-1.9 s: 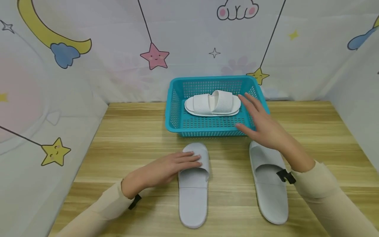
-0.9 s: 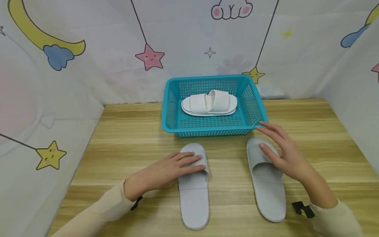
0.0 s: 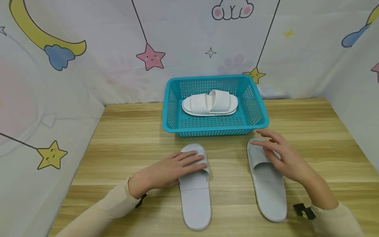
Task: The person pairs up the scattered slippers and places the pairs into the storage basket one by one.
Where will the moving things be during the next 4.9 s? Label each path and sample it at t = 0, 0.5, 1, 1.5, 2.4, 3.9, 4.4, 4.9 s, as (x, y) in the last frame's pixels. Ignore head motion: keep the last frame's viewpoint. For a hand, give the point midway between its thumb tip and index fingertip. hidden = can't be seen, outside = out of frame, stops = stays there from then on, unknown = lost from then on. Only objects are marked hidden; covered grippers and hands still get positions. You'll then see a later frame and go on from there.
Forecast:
light gray ribbed slipper: (195, 186) (196, 185) (196, 183) (200, 183) (200, 183) (201, 171) stops
light gray ribbed slipper: (268, 179) (268, 179) (268, 179) (268, 179) (260, 181) (250, 180) (249, 179) (248, 176)
right hand: (253, 146) (255, 149) (259, 151) (267, 155) (260, 164) (253, 171) stops

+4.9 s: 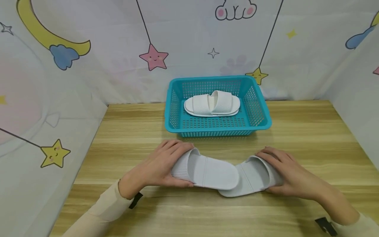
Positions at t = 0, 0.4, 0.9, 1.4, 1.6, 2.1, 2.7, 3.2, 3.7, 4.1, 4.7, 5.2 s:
light gray ribbed slipper: (201, 171) (201, 172) (204, 169) (208, 165) (208, 164) (211, 163) (214, 163) stops
light gray ribbed slipper: (250, 176) (249, 174) (249, 172) (249, 170) (250, 169) (247, 166) (240, 165) (235, 166) (232, 166) stops
left hand: (190, 166) (191, 166) (192, 164) (195, 162) (196, 161) (199, 162) (202, 161) (205, 162) (208, 162) (209, 162) (211, 164) (210, 160)
right hand: (256, 171) (256, 171) (252, 170) (249, 167) (247, 166) (238, 163) (229, 163) (224, 164) (220, 164) (218, 165) (218, 165) (222, 164)

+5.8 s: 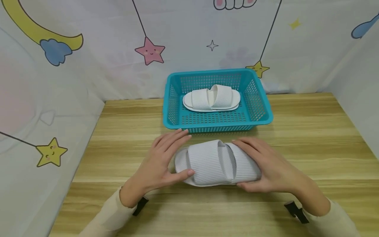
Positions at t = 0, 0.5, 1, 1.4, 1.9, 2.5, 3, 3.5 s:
light gray ribbed slipper: (217, 163) (228, 154) (243, 129) (240, 120) (222, 108) (214, 101) (210, 97) (206, 101)
light gray ribbed slipper: (240, 165) (253, 159) (267, 136) (263, 128) (246, 116) (234, 109) (228, 105) (224, 106)
left hand: (189, 153) (180, 145) (184, 140) (186, 138) stops
right hand: (231, 162) (244, 155) (258, 135) (256, 127) (239, 114) (228, 109) (223, 104) (219, 106)

